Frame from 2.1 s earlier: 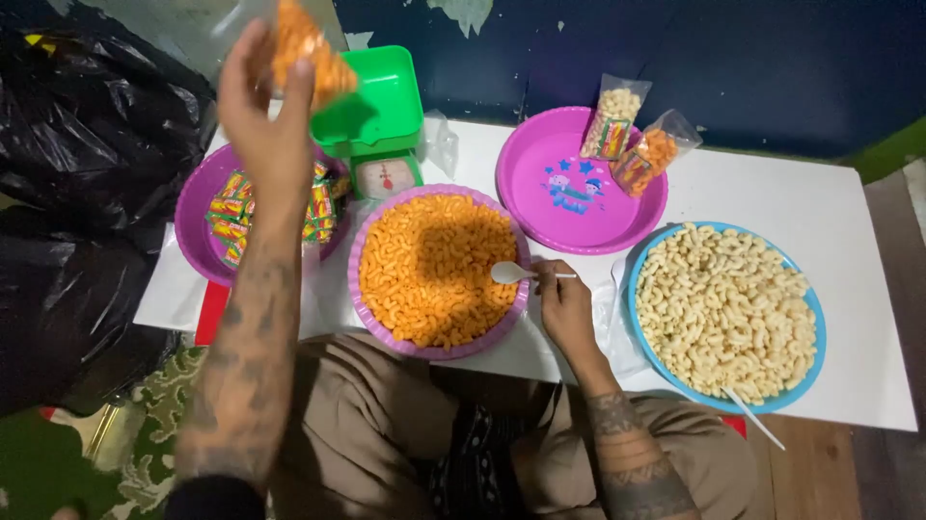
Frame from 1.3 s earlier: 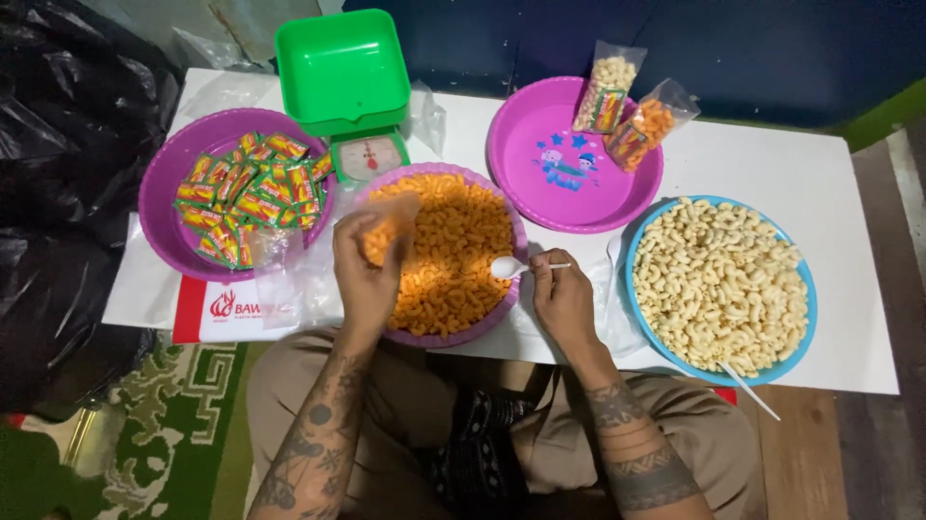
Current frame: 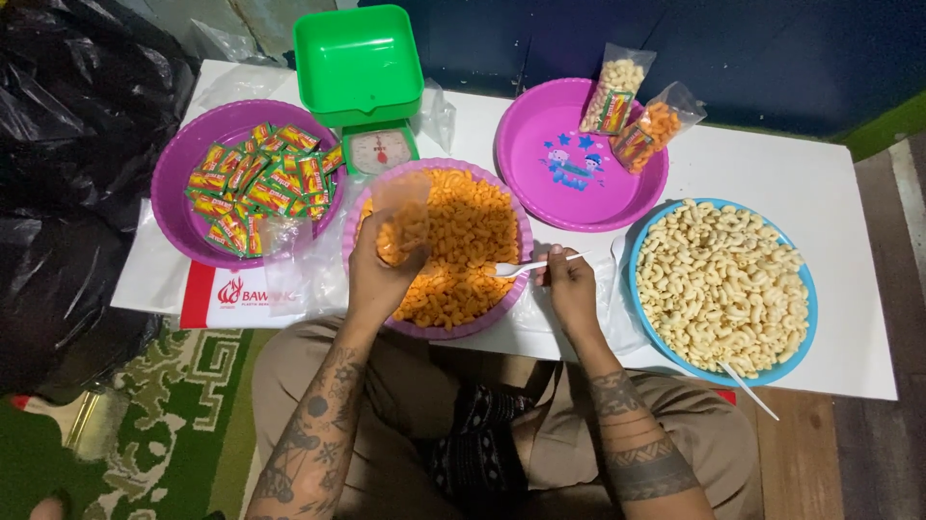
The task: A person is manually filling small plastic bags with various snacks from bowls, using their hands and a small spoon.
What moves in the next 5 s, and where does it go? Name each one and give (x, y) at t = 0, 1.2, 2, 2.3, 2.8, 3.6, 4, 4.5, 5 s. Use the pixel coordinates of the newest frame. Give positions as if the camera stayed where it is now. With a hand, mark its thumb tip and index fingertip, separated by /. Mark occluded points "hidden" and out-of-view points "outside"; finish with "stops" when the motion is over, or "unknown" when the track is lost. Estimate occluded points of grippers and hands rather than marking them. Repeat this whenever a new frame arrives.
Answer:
clear plastic bag of orange snacks: (401, 220) (409, 223) (414, 227) (418, 230) (421, 231) (437, 246) (408, 223) stops
small white plastic spoon: (532, 264) (530, 256) (534, 260) (533, 256) (536, 254) (496, 241) (559, 245) (524, 262) (513, 266)
left hand: (424, 239)/(398, 211) (431, 246)/(404, 221) (438, 246)/(411, 226) (442, 252)/(417, 229) (445, 259)/(415, 227) (452, 271)/(433, 227) (435, 250)/(405, 223) stops
right hand: (558, 245)/(540, 260) (538, 247)/(533, 252) (549, 249)/(542, 259) (542, 247)/(535, 253) (546, 251)/(539, 253) (500, 241)/(491, 240) (573, 245)/(562, 250) (535, 256)/(524, 259) (520, 262)/(511, 263)

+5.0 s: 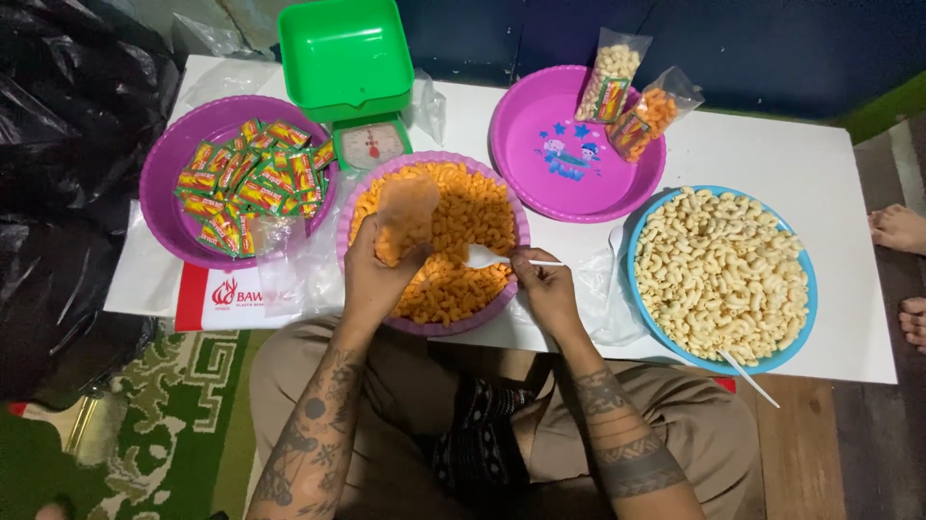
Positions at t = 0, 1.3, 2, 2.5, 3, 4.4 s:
clear plastic bag of orange snacks: (404, 220) (412, 225) (370, 216) (371, 220) (373, 217) (386, 220)
small white plastic spoon: (509, 260) (529, 254) (530, 246) (526, 248) (529, 251) (556, 236)
left hand: (427, 244)/(400, 216) (432, 250)/(410, 222) (401, 233)/(368, 214) (399, 233)/(371, 215) (403, 235)/(374, 216) (413, 244)/(381, 212)
right hand: (516, 255)/(507, 257) (540, 246)/(534, 253) (535, 247)/(529, 243) (527, 253)/(516, 253) (532, 245)/(527, 249) (570, 233)/(560, 243)

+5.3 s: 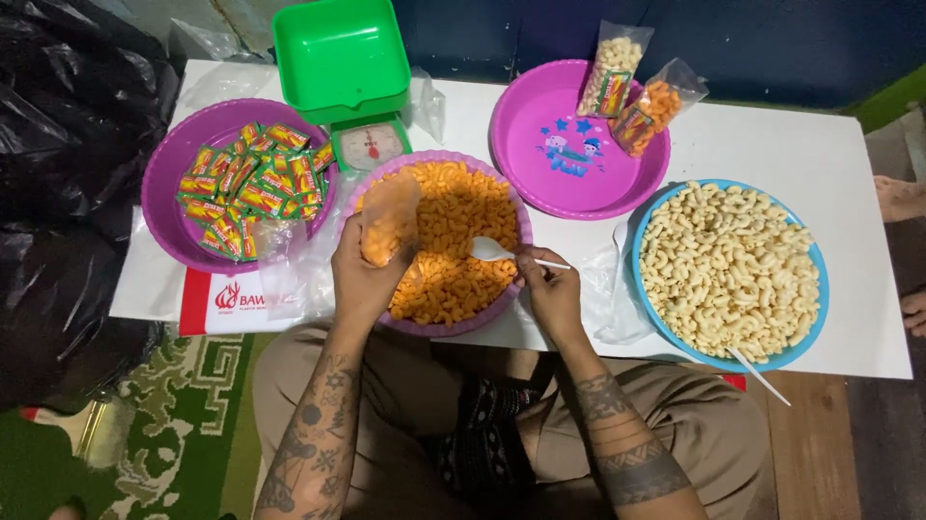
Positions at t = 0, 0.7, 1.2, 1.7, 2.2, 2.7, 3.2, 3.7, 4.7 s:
clear plastic bag of orange snacks: (388, 222) (326, 222) (289, 219) (296, 219) (297, 221) (302, 221) stops
small white plastic spoon: (514, 256) (548, 239) (540, 242) (554, 245) (539, 259) (532, 267) (546, 257) (546, 254) (564, 243)
left hand: (415, 242)/(387, 217) (353, 228)/(312, 201) (315, 223)/(273, 201) (322, 224)/(284, 203) (327, 224)/(292, 201) (329, 223)/(297, 201) (330, 221)/(296, 200) (334, 224)/(305, 204) (342, 225)/(310, 208)
right hand: (522, 257)/(516, 255) (557, 243)/(544, 235) (551, 245)/(538, 235) (574, 239)/(564, 246) (553, 246)/(544, 262) (549, 247)/(539, 267) (566, 241)/(553, 257) (567, 240)/(551, 254) (583, 236)/(570, 244)

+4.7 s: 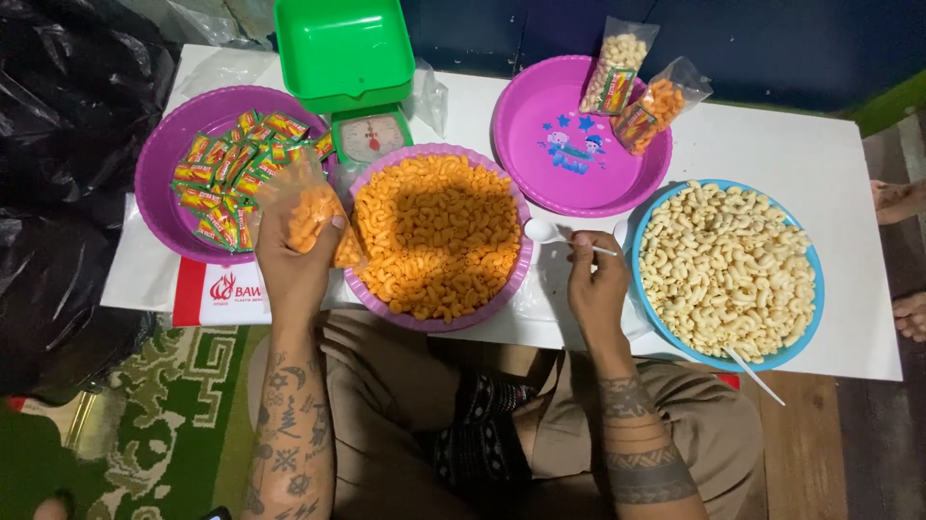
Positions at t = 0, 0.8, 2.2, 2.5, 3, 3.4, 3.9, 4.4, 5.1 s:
clear plastic bag of orange snacks: (308, 211) (312, 211) (398, 226) (434, 236) (425, 236) (358, 212) (295, 211) (309, 211) (357, 218)
small white plastic spoon: (566, 240) (545, 245) (547, 241) (548, 242) (489, 248) (549, 264) (525, 271) (554, 254) (555, 245)
left hand: (342, 217)/(310, 199) (344, 219)/(313, 197) (414, 250)/(391, 214) (423, 253)/(412, 222) (430, 251)/(412, 217) (383, 228)/(348, 200) (323, 211)/(284, 183) (334, 217)/(296, 189) (384, 235)/(353, 204)
right hand: (584, 233)/(571, 241) (555, 240)/(545, 245) (574, 235)/(560, 243) (585, 232)/(564, 237) (507, 259)/(501, 269) (574, 243)/(561, 260) (540, 250)/(531, 268) (565, 242)/(561, 252) (585, 233)/(570, 242)

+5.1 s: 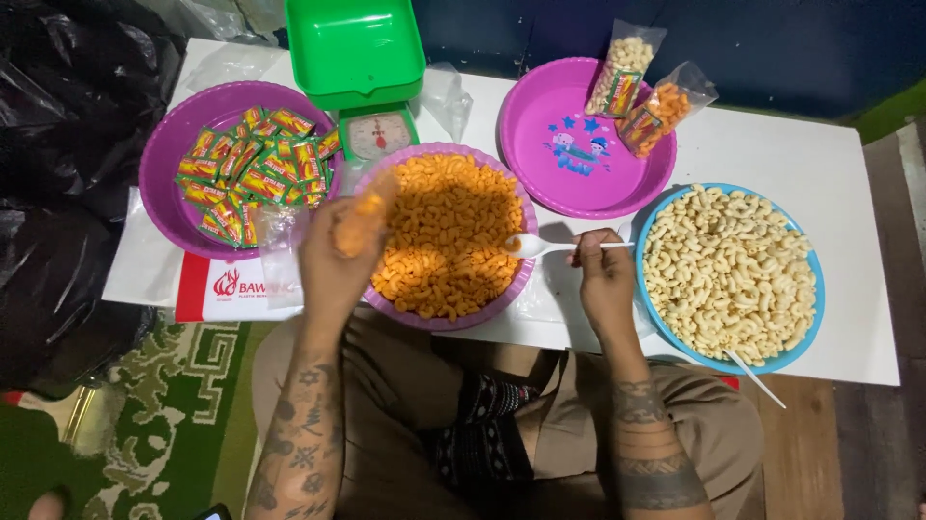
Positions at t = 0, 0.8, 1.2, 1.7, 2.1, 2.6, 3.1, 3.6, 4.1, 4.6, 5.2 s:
clear plastic bag of orange snacks: (366, 215) (396, 221) (354, 208) (358, 211) (357, 212) (366, 214) (392, 220) (397, 224) (411, 225) (407, 220) (383, 220)
small white plastic spoon: (561, 247) (482, 214) (563, 266) (547, 259) (547, 259) (552, 256) (550, 255) (546, 254) (547, 254) (535, 254) (554, 274)
left hand: (393, 233)/(362, 201) (413, 244)/(383, 206) (379, 222)/(344, 197) (386, 225)/(348, 197) (381, 223)/(345, 193) (392, 229)/(357, 197) (416, 238)/(391, 210) (419, 239)/(394, 212) (428, 244)/(403, 212) (426, 250)/(393, 210) (414, 240)/(380, 214)
right hand: (591, 235)/(576, 244) (503, 226)/(492, 225) (592, 253)/(578, 259) (571, 242)/(556, 255) (572, 245)/(558, 256) (576, 246)/(561, 255) (575, 244)/(559, 252) (574, 244)/(558, 251) (573, 246)/(558, 254) (552, 257)/(544, 251) (578, 254)/(562, 268)

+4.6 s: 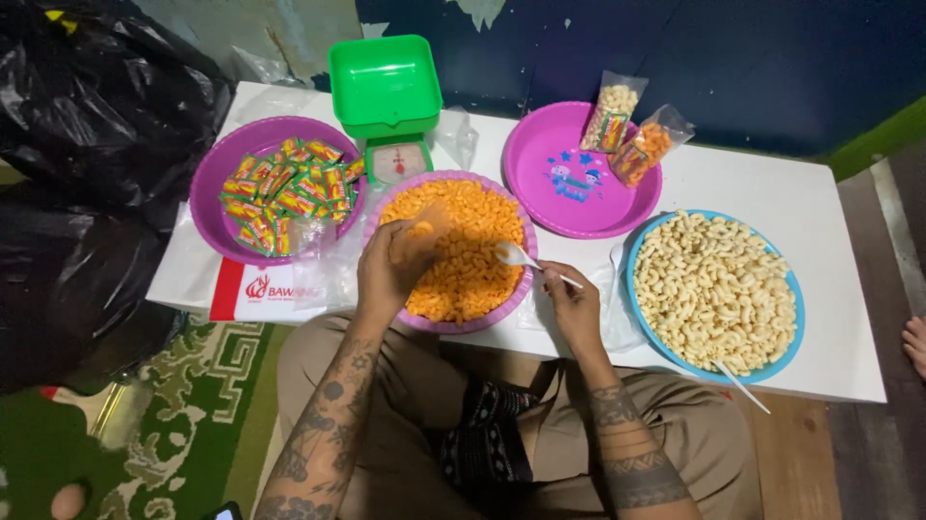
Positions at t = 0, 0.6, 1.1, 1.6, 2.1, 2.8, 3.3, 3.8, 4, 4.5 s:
clear plastic bag of orange snacks: (422, 231) (401, 231) (396, 230) (400, 228) (396, 228) (408, 233) (412, 233) (419, 235) (427, 240) (430, 247)
small white plastic spoon: (534, 264) (551, 283) (544, 280) (532, 274) (544, 275) (555, 245) (557, 253) (558, 254) (561, 254) (500, 238)
left hand: (438, 257)/(410, 223) (428, 248)/(399, 226) (425, 241)/(395, 223) (426, 242)/(397, 223) (421, 244)/(394, 223) (433, 249)/(409, 231) (433, 251)/(410, 232) (434, 256)/(417, 233) (442, 255)/(422, 228) (437, 261)/(422, 233)
right hand: (550, 267)/(542, 262) (573, 264)/(558, 278) (567, 263)/(554, 278) (557, 265)/(542, 272) (559, 264)/(548, 276) (565, 247)/(556, 245) (577, 253)/(565, 253) (574, 254)/(563, 254) (578, 250)/(566, 250) (510, 241)/(500, 240)

